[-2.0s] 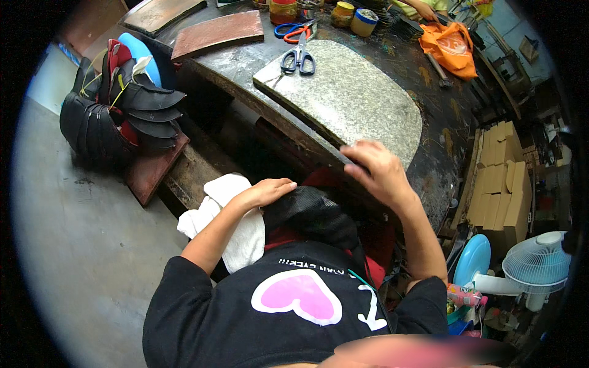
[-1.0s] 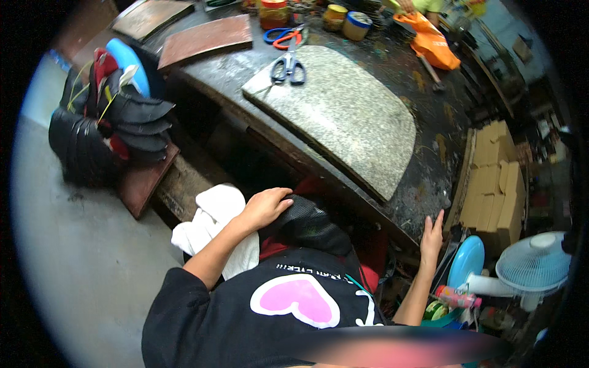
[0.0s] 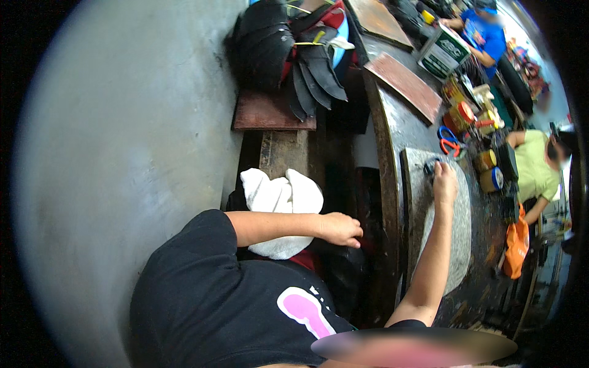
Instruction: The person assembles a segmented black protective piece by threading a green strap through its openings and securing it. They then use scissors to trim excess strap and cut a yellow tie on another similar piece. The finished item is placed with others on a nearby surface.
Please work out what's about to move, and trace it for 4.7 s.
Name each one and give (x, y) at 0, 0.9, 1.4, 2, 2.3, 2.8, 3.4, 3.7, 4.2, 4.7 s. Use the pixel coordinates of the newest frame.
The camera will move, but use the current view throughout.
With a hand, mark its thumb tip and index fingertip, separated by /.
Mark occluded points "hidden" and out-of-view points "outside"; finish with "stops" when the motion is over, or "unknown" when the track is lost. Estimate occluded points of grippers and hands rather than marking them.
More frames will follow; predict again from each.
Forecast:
blue-handled scissors: (433, 168) (448, 209) (448, 208) (449, 206) (450, 210) (450, 210) (450, 210) (450, 210) (450, 210) (436, 207)
tied bundle of black shoe uppers: (287, 57) (295, 50) (298, 52) (294, 64) (335, 91) (448, 120) (487, 318) (485, 303) (494, 284) (487, 294)
black shoe upper with red lining: hidden hidden hidden hidden hidden hidden hidden (481, 260) (467, 276) (472, 279)
left hand: (355, 248)/(356, 237) (294, 14)/outside (270, 4)/(254, 1) outside outside outside (555, 212)/(563, 205) (480, 235)/(476, 221) (446, 265)/(440, 261) (441, 268)/(439, 263)
right hand: (435, 165)/(440, 162) (442, 214)/(453, 219) (442, 213)/(453, 214) (440, 212)/(450, 213) (344, 201)/(380, 159) (391, 146)/(436, 132) (477, 349)/(492, 343) (484, 336)/(487, 332) (483, 302)/(503, 297) (441, 202)/(443, 199)

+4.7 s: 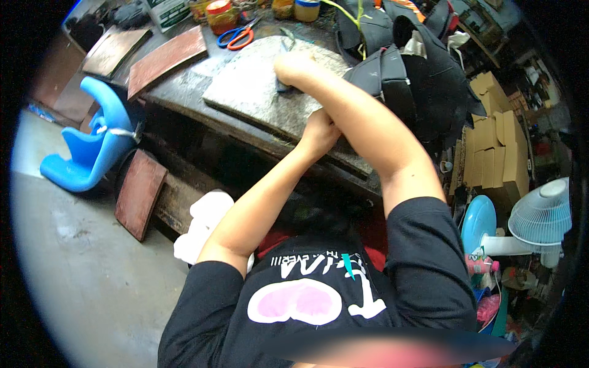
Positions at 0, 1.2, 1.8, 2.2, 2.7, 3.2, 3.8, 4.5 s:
blue-handled scissors: (283, 85) (467, 99) (456, 118) (479, 101) (416, 108) (464, 95) (444, 137) (430, 142)
tied bundle of black shoe uppers: (419, 74) (436, 77) (432, 81) (433, 87) (436, 80) (433, 93) (430, 103) (430, 100)
black shoe upper with red lining: (382, 85) (392, 84) (359, 85) stops
left hand: (350, 112)/(346, 110) (357, 93)/(370, 60) (419, 64)/(386, 16) (387, 79)/(360, 31) (403, 74)/(364, 14) (386, 99)/(382, 70) (378, 169)/(381, 140) (387, 126)/(362, 89)
right hand: (283, 76)/(284, 72) (458, 98)/(465, 100) (430, 123)/(437, 119) (462, 99)/(469, 100) (384, 122)/(399, 115) (444, 99)/(448, 96) (438, 145)/(433, 146) (409, 154)/(425, 141)

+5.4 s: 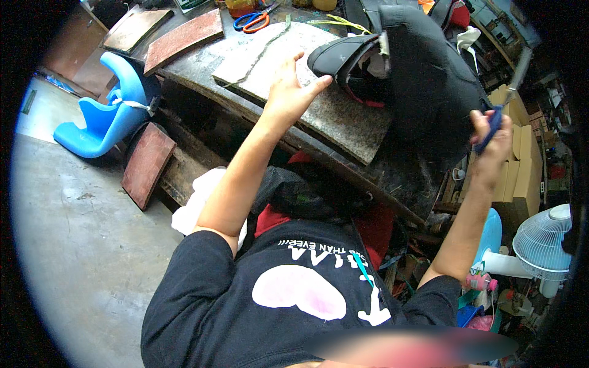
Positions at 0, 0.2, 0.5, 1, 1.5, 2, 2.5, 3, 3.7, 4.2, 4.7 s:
blue-handled scissors: (500, 112) (504, 106) (446, 108) (434, 58) (403, 116) (460, 73) (395, 85) (401, 20) (405, 61) (391, 56) (438, 14)
tied bundle of black shoe uppers: (428, 78) (437, 78) (426, 59) stops
black shoe upper with red lining: (352, 66) (361, 66) (369, 56) (345, 69) (345, 70) (377, 78) (353, 98) stops
left hand: (329, 79)/(301, 54) (351, 75)/(313, 50) (370, 65)/(334, 40) (312, 49)/(301, 44) (308, 51)/(299, 47) (383, 124)/(374, 85) (357, 45)/(346, 45) (364, 65)/(365, 67) (366, 68)/(366, 70) (365, 68)/(366, 70) (348, 66)/(336, 53)
right hand: (475, 109)/(486, 112) (486, 104)/(497, 110) (419, 123)/(428, 109) (414, 66)/(425, 64) (399, 119)/(402, 130) (451, 81)/(444, 83) (384, 95)/(402, 85) (392, 27)/(421, 20) (390, 55)/(436, 86) (375, 58)/(418, 74) (428, 16)/(433, 29)

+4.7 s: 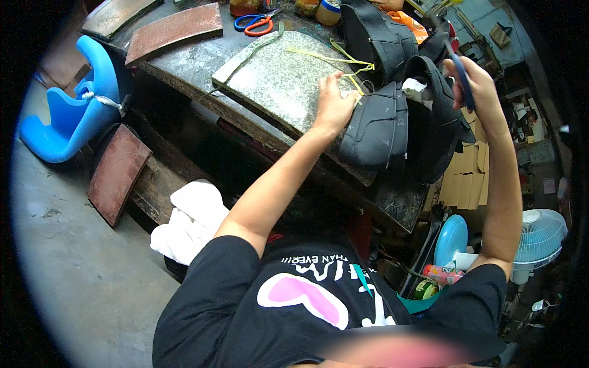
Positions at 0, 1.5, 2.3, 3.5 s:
blue-handled scissors: (456, 64) (415, 118) (427, 141) (422, 147)
black shoe upper with red lining: (377, 129) (310, 39) (266, 28) (257, 35)
left hand: (353, 88)/(341, 73) (291, 45)/(272, 23) (315, 56)/(305, 25) (228, 23)/(199, 28)
right hand: (449, 65)/(447, 74) (391, 122)/(408, 119) (406, 137)/(414, 134) (405, 144)/(408, 140)

